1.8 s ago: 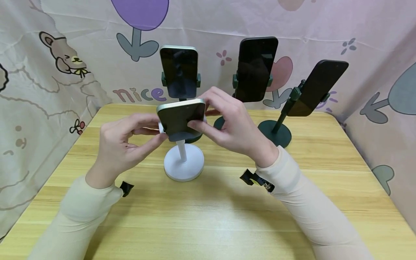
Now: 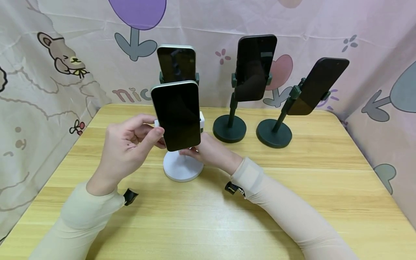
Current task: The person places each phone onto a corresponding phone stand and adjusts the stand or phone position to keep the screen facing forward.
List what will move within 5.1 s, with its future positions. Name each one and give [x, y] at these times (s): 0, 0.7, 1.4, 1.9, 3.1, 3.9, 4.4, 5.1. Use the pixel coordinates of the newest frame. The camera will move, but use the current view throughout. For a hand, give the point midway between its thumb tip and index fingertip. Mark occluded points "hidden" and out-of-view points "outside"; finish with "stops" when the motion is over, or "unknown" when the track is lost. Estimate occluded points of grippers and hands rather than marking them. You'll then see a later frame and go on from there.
smartphone with pale green edge: [177, 116] [177, 116] [176, 116] [174, 116] [150, 119] [121, 105] [112, 94] [109, 79]
white phone stand: [183, 157] [183, 158] [183, 158] [182, 157] [165, 159] [148, 147] [143, 138] [139, 125]
left hand: [158, 128] [163, 141] [174, 148] [171, 149] [153, 150] [134, 139] [126, 130] [125, 113]
right hand: [176, 152] [184, 155] [193, 161] [193, 163] [179, 167] [161, 158] [155, 149] [151, 144]

